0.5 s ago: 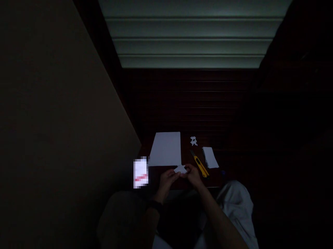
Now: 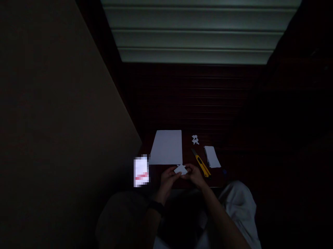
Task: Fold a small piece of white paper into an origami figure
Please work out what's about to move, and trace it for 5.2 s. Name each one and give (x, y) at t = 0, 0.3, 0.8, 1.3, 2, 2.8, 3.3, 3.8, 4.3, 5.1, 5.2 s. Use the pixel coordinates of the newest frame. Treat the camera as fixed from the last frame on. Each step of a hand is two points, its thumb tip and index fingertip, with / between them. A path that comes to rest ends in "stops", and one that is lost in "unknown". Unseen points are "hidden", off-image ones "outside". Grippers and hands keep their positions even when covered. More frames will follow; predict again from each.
small folded white origami paper: (181, 169) (181, 171) (180, 168) (181, 172) (180, 172) (181, 173) (181, 174) (180, 174) (180, 175) stops
left hand: (180, 173)/(177, 167) (180, 174)/(177, 167) (179, 172)/(179, 169) (179, 174)/(180, 172) (179, 173)/(179, 170) (179, 174)/(178, 168) (179, 174)/(179, 171) (179, 174)/(179, 173) stops
right hand: (182, 176)/(184, 167) (181, 177)/(183, 168) (183, 174)/(185, 165) (185, 173)/(184, 166) (187, 171)/(185, 167) (186, 173)/(184, 168) (187, 172)/(185, 166) (188, 172)/(186, 169) (186, 178)/(183, 172) (183, 184)/(180, 179) (183, 184)/(180, 180)

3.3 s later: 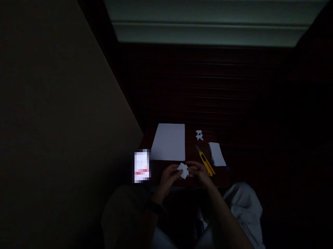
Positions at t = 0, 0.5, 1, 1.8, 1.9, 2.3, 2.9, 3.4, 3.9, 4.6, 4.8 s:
right hand: (190, 169)/(188, 163) (190, 170)/(188, 166) (188, 176)/(185, 170) (185, 182)/(183, 177) (185, 182)/(182, 177) (185, 181)/(182, 176) (186, 178)/(184, 173) (186, 177)/(185, 173) (187, 177)/(185, 171) (188, 178)/(186, 172) (187, 178)/(185, 174)

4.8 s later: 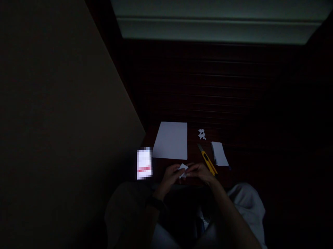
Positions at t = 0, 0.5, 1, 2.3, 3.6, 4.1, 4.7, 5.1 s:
left hand: (184, 170)/(186, 168) (185, 171)/(187, 169) (185, 171)/(187, 167) (186, 173)/(182, 168) (184, 169)/(182, 168) (184, 168)/(181, 165) (186, 173)/(184, 168) (188, 177)/(186, 166)
right hand: (189, 176)/(186, 172) (188, 171)/(187, 171) (188, 169)/(188, 170) (189, 169)/(189, 168) (189, 167)/(190, 167) stops

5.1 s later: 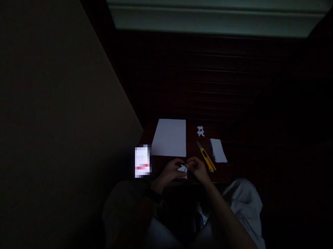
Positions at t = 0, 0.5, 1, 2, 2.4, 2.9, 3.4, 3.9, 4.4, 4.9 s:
left hand: (187, 174)/(184, 164) (186, 174)/(184, 164) (187, 176)/(186, 164) (185, 166)/(183, 166) (186, 168)/(184, 164) (186, 169)/(184, 165) (184, 165)/(183, 166) (185, 170)/(183, 166) (185, 170)/(183, 168) (182, 164)/(184, 163)
right hand: (187, 166)/(188, 162) (187, 167)/(188, 162) (187, 168)/(188, 162) (189, 173)/(185, 168) (191, 175)/(185, 169) (189, 173)/(185, 169) (187, 170)/(186, 167) (190, 168)/(187, 167) (190, 171)/(186, 170) (189, 170)/(186, 170)

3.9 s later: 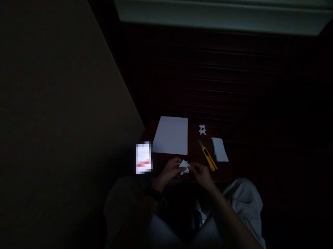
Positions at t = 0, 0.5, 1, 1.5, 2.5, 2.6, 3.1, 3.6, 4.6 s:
small folded white origami paper: (185, 167) (184, 168) (183, 167) (185, 168) (188, 177) stops
left hand: (186, 168)/(184, 164) (186, 168)/(184, 166) (184, 162)/(185, 161) (185, 163)/(187, 162) (190, 171)/(189, 170) stops
right hand: (191, 167)/(188, 165) (191, 169)/(187, 168) (190, 168)/(187, 168) (190, 165)/(190, 163) (190, 174)/(194, 170) (190, 174)/(194, 170) (189, 175)/(191, 167) (189, 178)/(190, 169) (191, 180)/(193, 168)

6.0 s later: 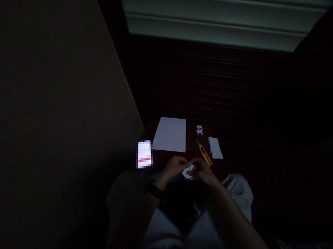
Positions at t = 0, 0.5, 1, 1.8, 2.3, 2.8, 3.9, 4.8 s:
small folded white origami paper: (188, 172) (188, 171) (189, 170) (189, 171) (189, 172) (189, 172) (194, 165) (193, 163)
left hand: (192, 162)/(189, 167) (191, 161)/(189, 166) (191, 161)/(190, 165) (193, 164)/(191, 165) (193, 164)/(191, 165) (194, 166)/(192, 167) (193, 166)/(193, 162) (194, 170)/(192, 162)
right hand: (189, 172)/(191, 164) (188, 172)/(191, 164) (190, 170)/(192, 162) (191, 170)/(193, 162) (192, 173)/(193, 162) (191, 174)/(192, 163) (193, 170)/(195, 158) (197, 163)/(199, 162)

